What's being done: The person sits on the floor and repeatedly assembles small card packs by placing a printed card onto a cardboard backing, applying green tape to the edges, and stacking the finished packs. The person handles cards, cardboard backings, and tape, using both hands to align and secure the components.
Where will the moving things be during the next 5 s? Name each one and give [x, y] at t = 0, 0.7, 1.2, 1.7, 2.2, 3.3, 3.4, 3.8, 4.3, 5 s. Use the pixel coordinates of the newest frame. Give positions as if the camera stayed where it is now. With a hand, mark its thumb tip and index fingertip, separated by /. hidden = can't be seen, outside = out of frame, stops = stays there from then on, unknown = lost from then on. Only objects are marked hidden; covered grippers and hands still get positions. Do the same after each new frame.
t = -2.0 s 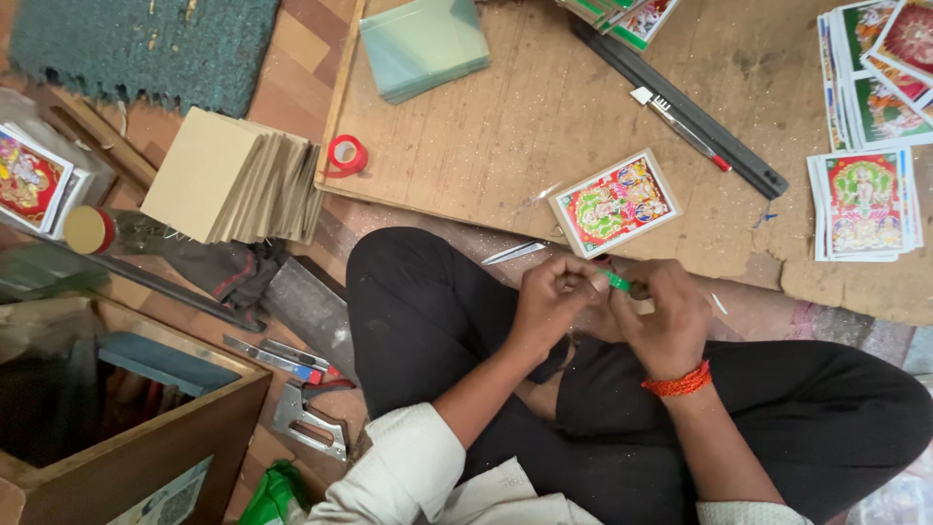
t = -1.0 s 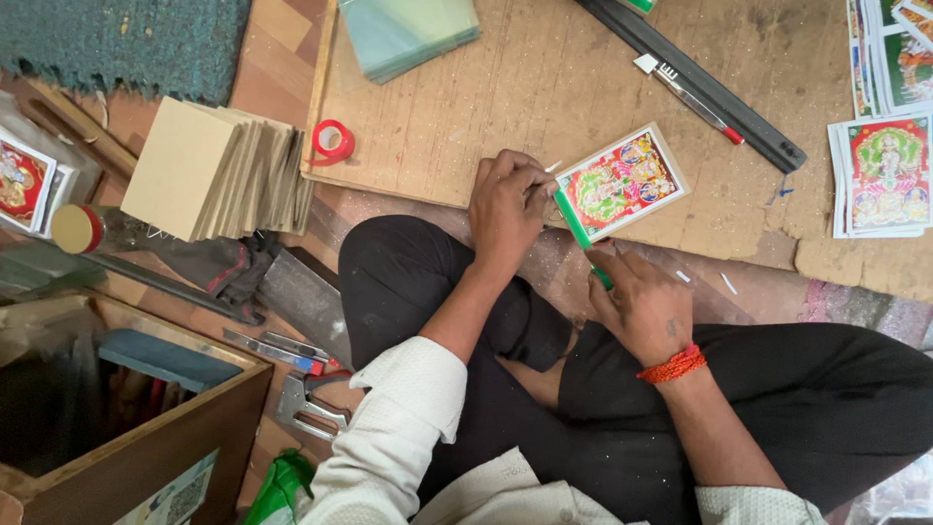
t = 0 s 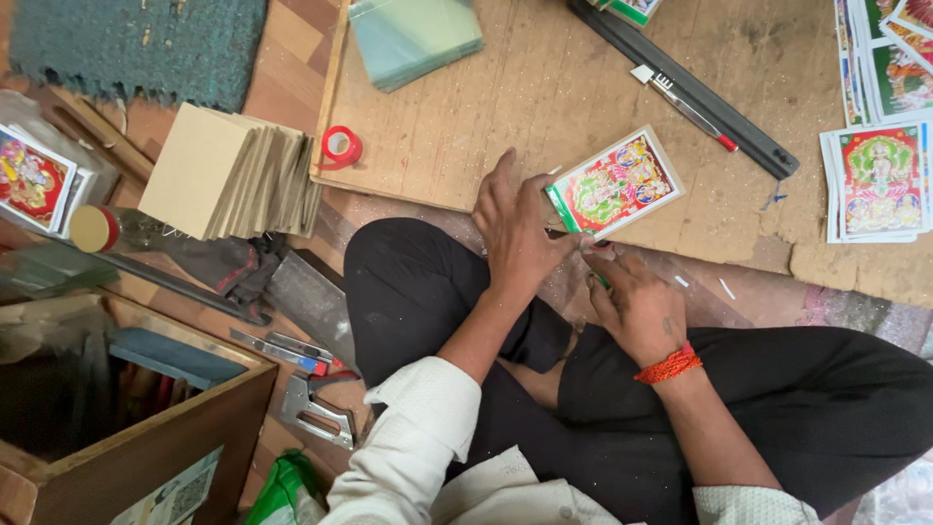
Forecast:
deity card pack with cardboard backing: [614, 184] [608, 185] [611, 186] [616, 188] [652, 202] stops
green tape roll: [601, 279] [596, 276] [607, 268] [603, 269] [590, 272] [660, 266] [647, 265] [634, 276] [616, 291] [613, 287]
left hand: [587, 236]/[548, 178] [532, 176]/[539, 160] [507, 188]/[508, 177] [555, 264]/[571, 248] [516, 193]/[525, 162] [619, 288]/[625, 264] [632, 289]/[632, 270] [608, 265]/[612, 260] [577, 198]/[575, 191] [577, 198]/[572, 192]
right hand: [593, 282]/[588, 258] [588, 279]/[583, 254] [596, 271]/[609, 230] [605, 267]/[611, 215] [600, 277]/[586, 253] [670, 268]/[670, 250] [655, 271]/[660, 252] [635, 287]/[642, 267] [607, 293]/[611, 280] [605, 293]/[608, 271]

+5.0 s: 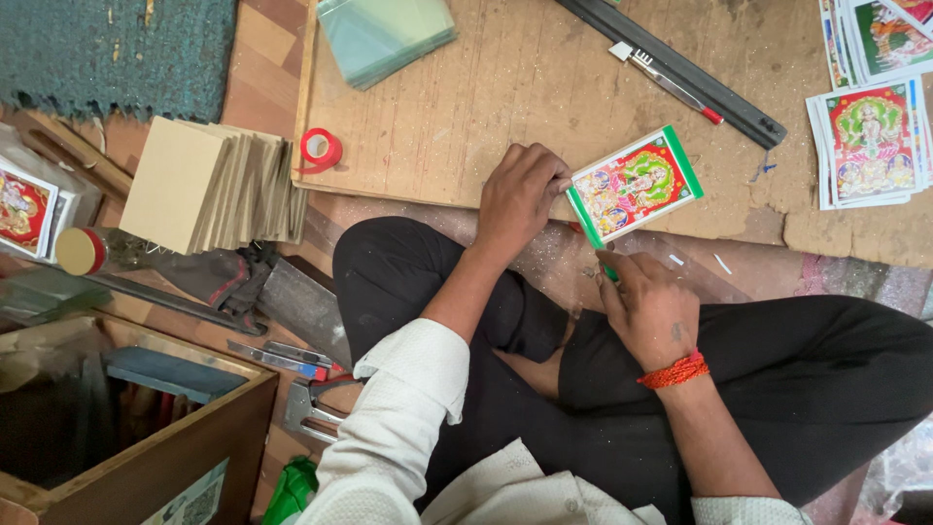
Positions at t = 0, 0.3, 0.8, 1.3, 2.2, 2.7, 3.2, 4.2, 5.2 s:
green tape roll: [609, 271] [608, 272] [622, 243] hidden hidden [602, 254] [596, 256] [610, 259] [720, 220]
left hand: [566, 184]/[560, 179] [559, 183]/[555, 154] [579, 234]/[559, 182] [579, 230]/[561, 179] [579, 190]/[561, 148] [607, 239]/[573, 171] [585, 202]/[571, 174] [577, 252]/[582, 240] [599, 222]/[612, 151]
right hand: [601, 278]/[602, 256] [601, 278]/[601, 257] [620, 227]/[675, 150] [581, 270]/[590, 192] [583, 279]/[612, 180] [608, 266]/[649, 196] [579, 263]/[635, 200] [606, 263]/[623, 198] [719, 218]/[731, 192]

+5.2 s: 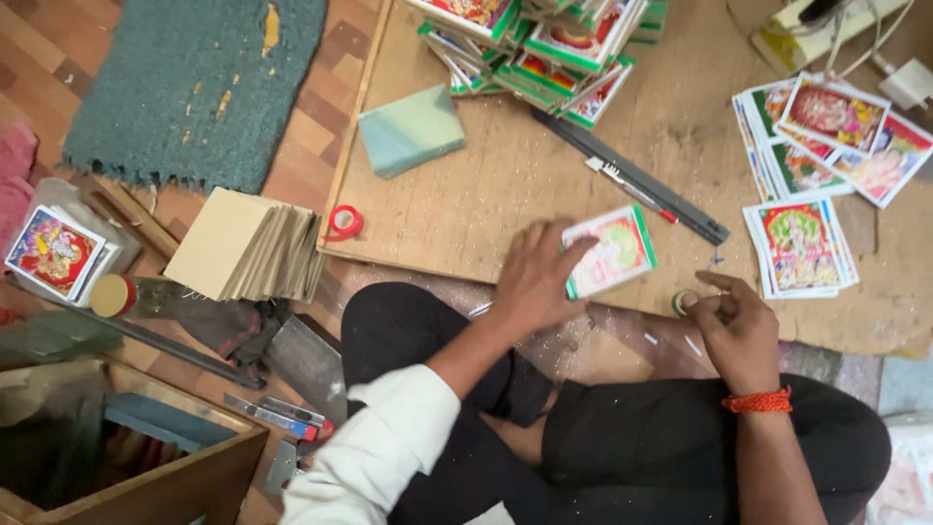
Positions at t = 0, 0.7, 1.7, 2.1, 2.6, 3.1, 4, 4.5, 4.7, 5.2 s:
deity card pack with cardboard backing: [608, 252] outside outside outside outside hidden hidden hidden hidden hidden
brown cardboard backing: [217, 242] [217, 242] [547, 239] [586, 242] [550, 267] [576, 267] [590, 263] stops
red and green printed deity card: [799, 246] [789, 238] [819, 230] [808, 218] [621, 261] [577, 264] [591, 261] stops
left hand: [582, 300]/[593, 239] [470, 76]/[434, 16] [506, 227]/[537, 226] [567, 242]/[569, 218] [519, 265]/[524, 244] [539, 272]/[528, 245] [550, 273]/[535, 256] stops
right hand: [690, 304]/[699, 282] [767, 270]/[792, 256] [842, 260]/[856, 261] [832, 248]/[850, 250] [664, 249]/[668, 227] [621, 254]/[635, 229] [637, 253]/[644, 240] stops

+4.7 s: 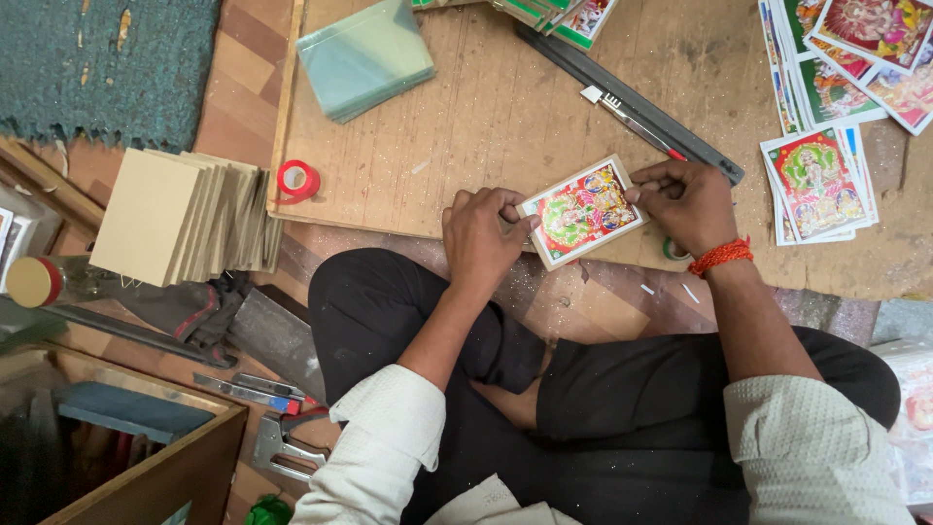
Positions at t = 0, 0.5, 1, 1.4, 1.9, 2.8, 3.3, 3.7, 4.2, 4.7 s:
green tape roll: [676, 248] [676, 248] [676, 246] [624, 287] [606, 301] [568, 296] [567, 296] [568, 295] [572, 295] [576, 290]
left hand: [536, 221]/[521, 204] [536, 223]/[521, 206] [507, 232]/[500, 210] [601, 322]/[600, 289] [596, 317]/[593, 287] [516, 206]/[513, 203] [521, 209]/[515, 206] [553, 254]/[524, 198] [534, 201]/[520, 197] [476, 181]/[479, 173]
right hand: [630, 196]/[637, 181] [631, 193]/[637, 178] [690, 249]/[695, 238] [635, 282]/[637, 267] [608, 297]/[621, 287] [559, 294]/[564, 282] [560, 295]/[562, 276] [564, 298]/[560, 274] [567, 297]/[561, 273] [565, 289]/[593, 233]

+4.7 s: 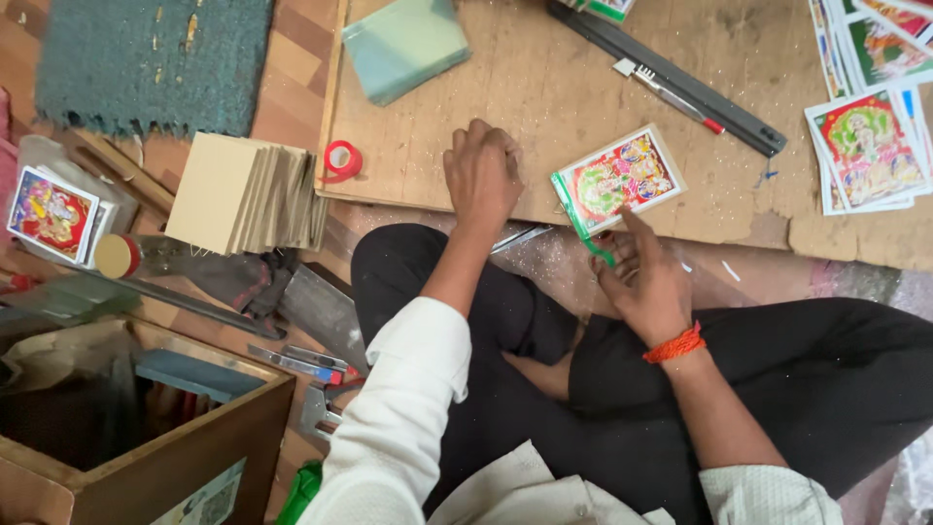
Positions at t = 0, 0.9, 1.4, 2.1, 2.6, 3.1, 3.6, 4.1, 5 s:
green tape roll: [606, 261] [615, 254] [604, 258] [669, 231] [630, 245] [610, 280] [605, 273] [610, 277] [614, 261]
brown cardboard backing: [618, 182] [613, 182] [620, 186] [616, 205] [633, 190] [638, 193] [637, 196] [634, 192] [632, 180]
red and green printed deity card: [618, 181] [613, 181] [620, 185] [616, 204] [633, 189] [638, 192] [637, 194] [634, 190] [632, 178]
left hand: [509, 163]/[512, 155] [529, 231]/[541, 213] [622, 155]/[648, 126] [566, 212]/[548, 181] [618, 264]/[616, 242] [576, 190]/[571, 188] [573, 189]/[568, 185] [584, 205]/[574, 164] [521, 168]/[509, 141]
right hand: [598, 268]/[627, 212] [616, 251]/[625, 229] [616, 262]/[604, 249] [685, 227]/[679, 218] [636, 259]/[649, 243] [601, 282]/[607, 269] [597, 279]/[602, 258] [602, 277]/[601, 257] [609, 269]/[615, 245]

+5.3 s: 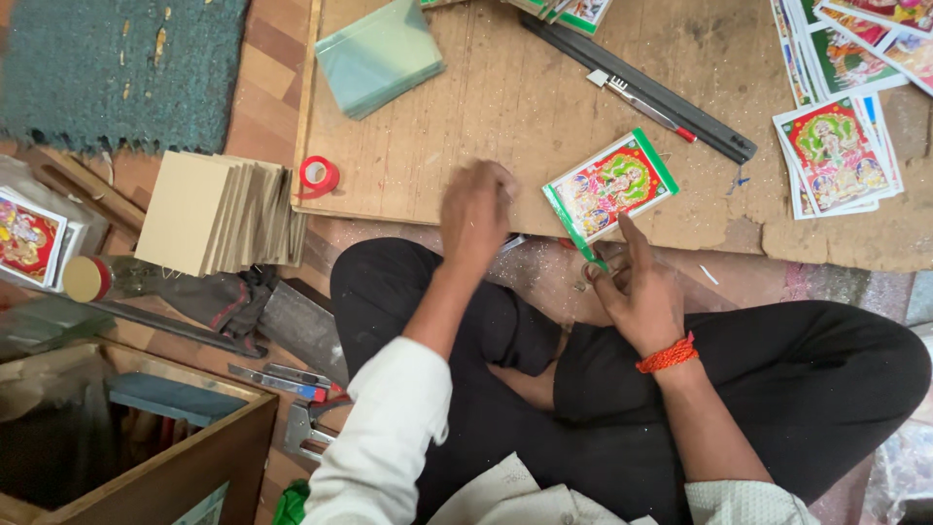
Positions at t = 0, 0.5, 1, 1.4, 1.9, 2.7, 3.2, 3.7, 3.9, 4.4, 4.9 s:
green tape roll: [598, 268] [592, 274] [596, 275] [615, 266] hidden hidden [662, 219] [677, 214] stops
brown cardboard backing: [611, 187] [607, 189] [608, 189] [607, 188] [604, 190] [602, 200] outside outside outside outside hidden
red and green printed deity card: [611, 185] [607, 187] [608, 187] [607, 187] [605, 188] [603, 199] outside outside outside outside hidden
brown cardboard backing: [182, 213] [182, 213] [182, 213] [182, 213] [182, 213] [182, 213] [182, 213] [182, 213] [205, 192] [424, 142] [595, 186]
red and green printed deity card: [832, 155] [832, 155] [832, 155] [832, 155] [832, 155] [832, 155] [832, 155] [809, 151] [804, 152] [828, 151] [838, 143]
left hand: [506, 188]/[507, 184] [563, 270]/[570, 256] [562, 264]/[572, 249] [540, 247]/[545, 230] [568, 249]/[575, 211] [608, 265]/[595, 189] outside [317, 93]/[266, 48] [251, 207]/[185, 182] [438, 183]/[411, 136] [592, 230]/[576, 170]
right hand: [591, 273]/[624, 215] [591, 275]/[607, 222] [596, 274]/[608, 222] [624, 262]/[621, 228] [621, 236]/[628, 182] [659, 238]/[661, 198] [653, 225]/[660, 196] [794, 163]/[828, 134] [780, 186]/[836, 145] [827, 175]/[891, 135] [885, 160]/[888, 146]

